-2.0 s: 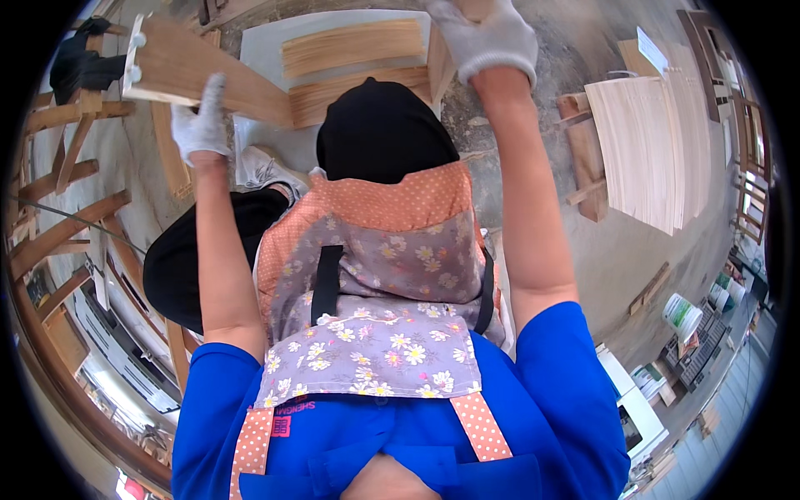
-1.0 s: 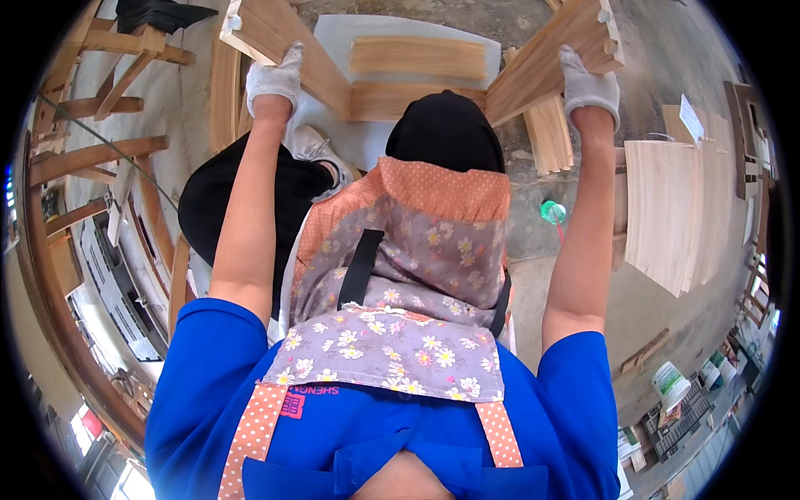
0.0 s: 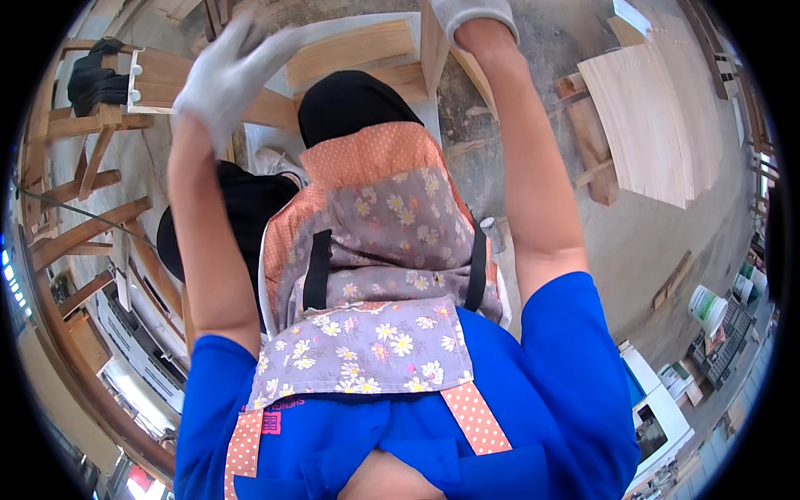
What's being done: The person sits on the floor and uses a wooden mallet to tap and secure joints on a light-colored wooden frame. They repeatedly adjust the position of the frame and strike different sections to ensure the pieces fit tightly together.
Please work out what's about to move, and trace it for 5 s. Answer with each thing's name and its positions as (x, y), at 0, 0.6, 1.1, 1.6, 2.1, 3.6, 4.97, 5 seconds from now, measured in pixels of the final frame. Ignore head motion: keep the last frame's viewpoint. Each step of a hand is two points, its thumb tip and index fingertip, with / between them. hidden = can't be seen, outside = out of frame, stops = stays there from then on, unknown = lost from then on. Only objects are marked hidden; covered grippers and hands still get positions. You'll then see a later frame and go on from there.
wooden-handled mallet: hidden (494, 234) (482, 236) (488, 156) (475, 116) outside (176, 114) (171, 113)
three-sided wooden frame: (400, 81) (400, 90) (393, 83) (399, 83) (294, 108) (304, 121) (323, 104) (322, 105)
left hand: (287, 69)/(267, 20) outside outside outside outside (194, 87)/(164, 93) (205, 66)/(209, 69) (202, 68)/(206, 69)
right hand: outside (498, 194)/(509, 208) (456, 255)/(468, 258) (475, 178)/(479, 181) (466, 136)/(476, 133) outside (201, 80)/(242, 63) (208, 81)/(250, 63)

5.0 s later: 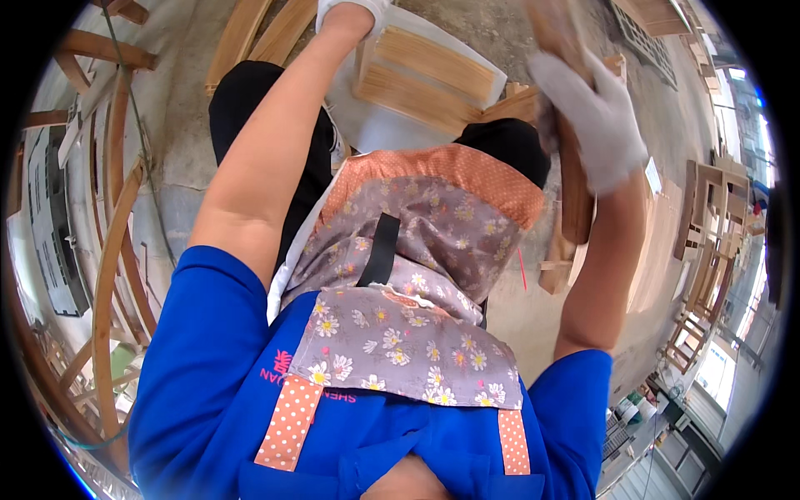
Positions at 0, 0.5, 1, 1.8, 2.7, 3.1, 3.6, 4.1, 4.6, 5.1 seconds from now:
wooden-handled mallet: (569, 81) (504, 244) (483, 192) hidden hidden hidden hidden (488, 206) stops
short dovetailed wooden board: (432, 61) (432, 61) (432, 61) (441, 63) outside outside outside (606, 40) (602, 50) (601, 56)
three-sided wooden frame: (416, 99) (428, 99) (428, 99) (428, 99) (428, 99) (428, 99) (428, 99) (428, 99) (448, 108) (446, 109)
left hand: outside outside outside outside outside outside outside (552, 62)/outside (559, 76)/(610, 44) (552, 69)/(604, 36)
right hand: (536, 62)/(534, 74) (487, 266)/(488, 266) (457, 196)/(479, 184) (428, 100)/(433, 59) (632, 38)/(610, 16) (577, 66)/(557, 38) (568, 61)/(547, 37) (539, 146)/(527, 143) (562, 95)/(561, 91) (571, 102)/(591, 88)

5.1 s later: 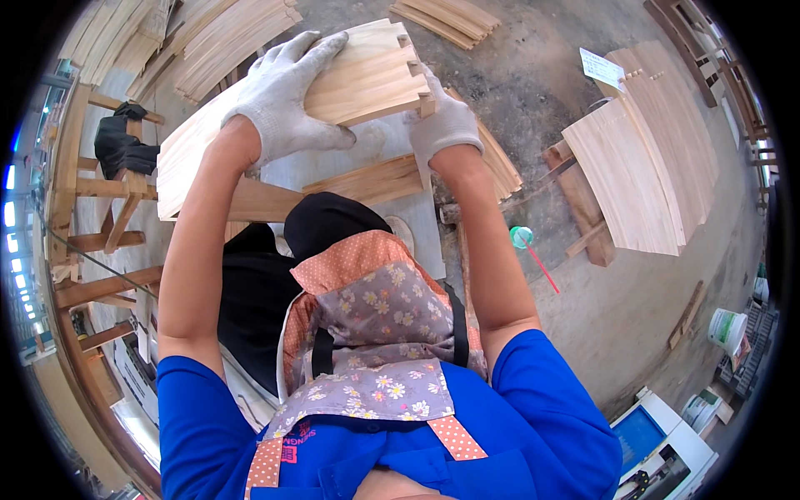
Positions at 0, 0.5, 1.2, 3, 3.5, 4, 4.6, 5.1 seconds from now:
wooden-handled mallet: (461, 240) (461, 240) (463, 238) (490, 92) (469, 193) (513, 165) (487, 127) (455, 105)
short dovetailed wooden board: (300, 100) (299, 103) (308, 96) (269, 115) stops
three-sided wooden frame: (372, 181) (369, 182) (350, 185) stops
left hand: (330, 130)/(336, 36) (334, 129)/(339, 37) (357, 123)/(357, 29) (363, 126)/(340, 38) unknown
right hand: (410, 108)/(422, 68) (401, 119)/(418, 75) (459, 274)/(473, 268) (503, 145)/(528, 147) (505, 256)/(527, 246) (532, 252)/(548, 236) (520, 185)/(541, 180) (491, 159)/(511, 152)

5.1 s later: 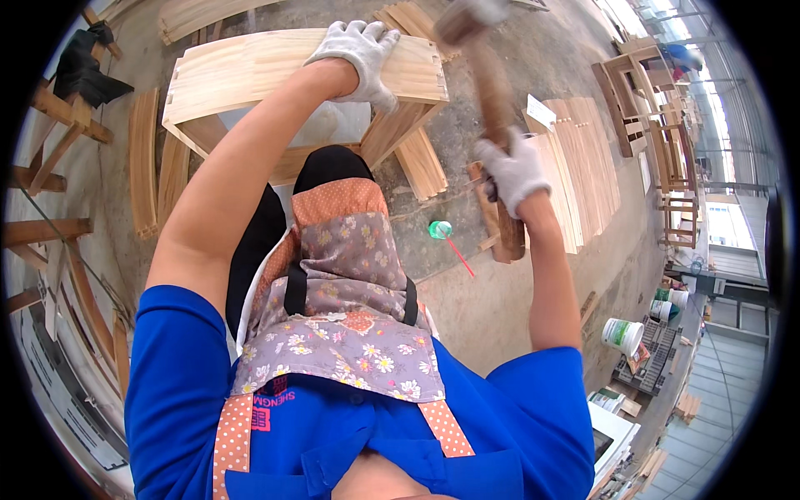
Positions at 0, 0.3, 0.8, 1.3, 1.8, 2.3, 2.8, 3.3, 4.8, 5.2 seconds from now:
wooden-handled mallet: (495, 106) (505, 107) (515, 124) (506, 109) (505, 99) (514, 92) (475, 114) (348, 67) outside outside
short dovetailed wooden board: (295, 65) (296, 64) (297, 63) (294, 65) (299, 64) (295, 61) (280, 74) (264, 66) (201, 95) (201, 95)
three-sided wooden frame: (294, 161) (294, 161) (294, 161) (294, 161) (294, 161) (294, 161) (294, 161) (294, 161) (328, 153) (327, 154)
left hand: (382, 100)/(391, 27) (383, 99)/(390, 29) (381, 99)/(389, 28) (382, 100)/(388, 30) (381, 102)/(388, 32) (384, 103)/(388, 32) (191, 74)/(130, 67) (220, 83)/(191, 92) (226, 106)/(216, 92) (219, 107)/(214, 95)
right hand: (478, 146)/(487, 146) (486, 147)/(493, 148) (500, 169)/(504, 169) (487, 150)/(495, 149) (493, 137)/(499, 138) (493, 129)/(500, 133) (462, 155)/(472, 155) (347, 136)/(357, 126) (224, 36)/(257, 38) (237, 28)/(267, 26)

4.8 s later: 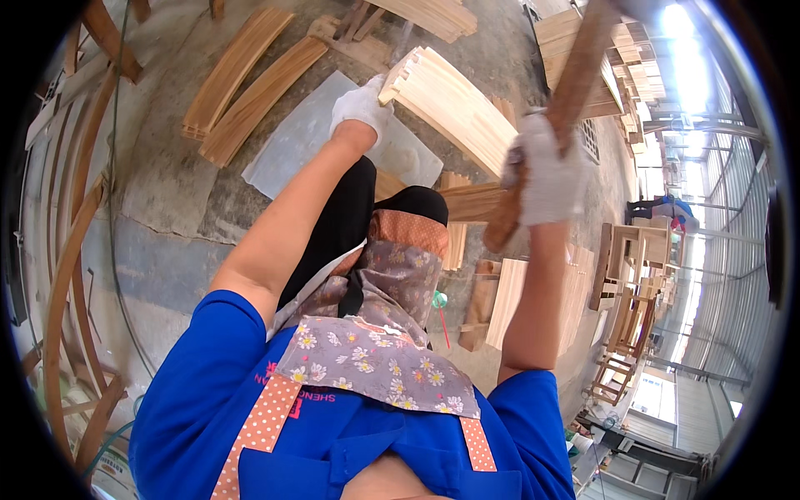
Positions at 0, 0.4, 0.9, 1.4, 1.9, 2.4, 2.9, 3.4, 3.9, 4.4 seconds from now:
wooden-handled mallet: (569, 100) (573, 101) (581, 102) (567, 124) (518, 134) (472, 126) (472, 127) (480, 133) (543, 133) (553, 116)
right hand: (530, 113)/(524, 122) (535, 115)/(532, 121) (530, 132)/(526, 135) (518, 157)/(514, 157) (488, 163)/(493, 161) (455, 164)/(462, 168) (459, 169)/(467, 168) (472, 174)/(474, 180) (516, 150)/(511, 148) (510, 122)/(511, 126)

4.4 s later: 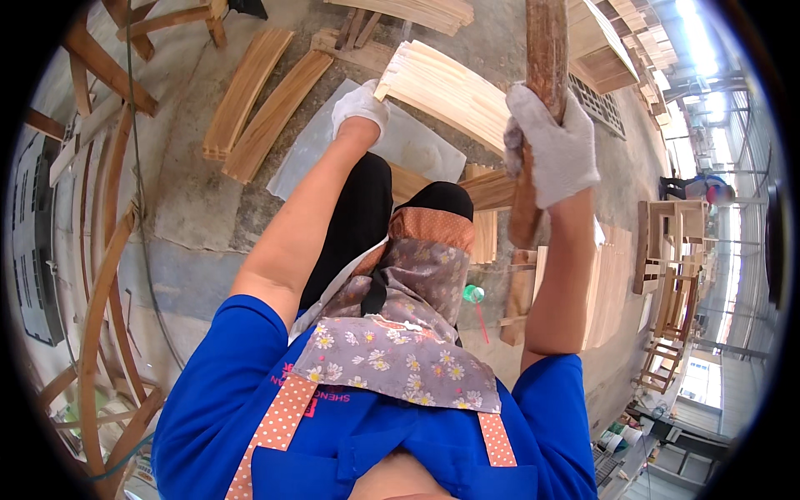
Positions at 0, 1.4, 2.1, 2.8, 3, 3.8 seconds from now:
wooden-handled mallet: (545, 81) (594, 243) (481, 206) (420, 187) (411, 166) (519, 244)
three-sided wooden frame: (410, 182) (423, 181) (423, 181) (411, 180) (406, 177) (445, 188)
left hand: (382, 98)/(378, 91) (378, 37)/(377, 38) (374, 62)/(369, 67) (417, 83)/(389, 68) (419, 84)/(392, 69) (445, 93)/(432, 31)
right hand: (499, 96)/(507, 101) (541, 289)/(541, 273) (465, 289)/(468, 271) (423, 236)/(430, 232) (405, 189)/(415, 185) (511, 315)/(505, 292)

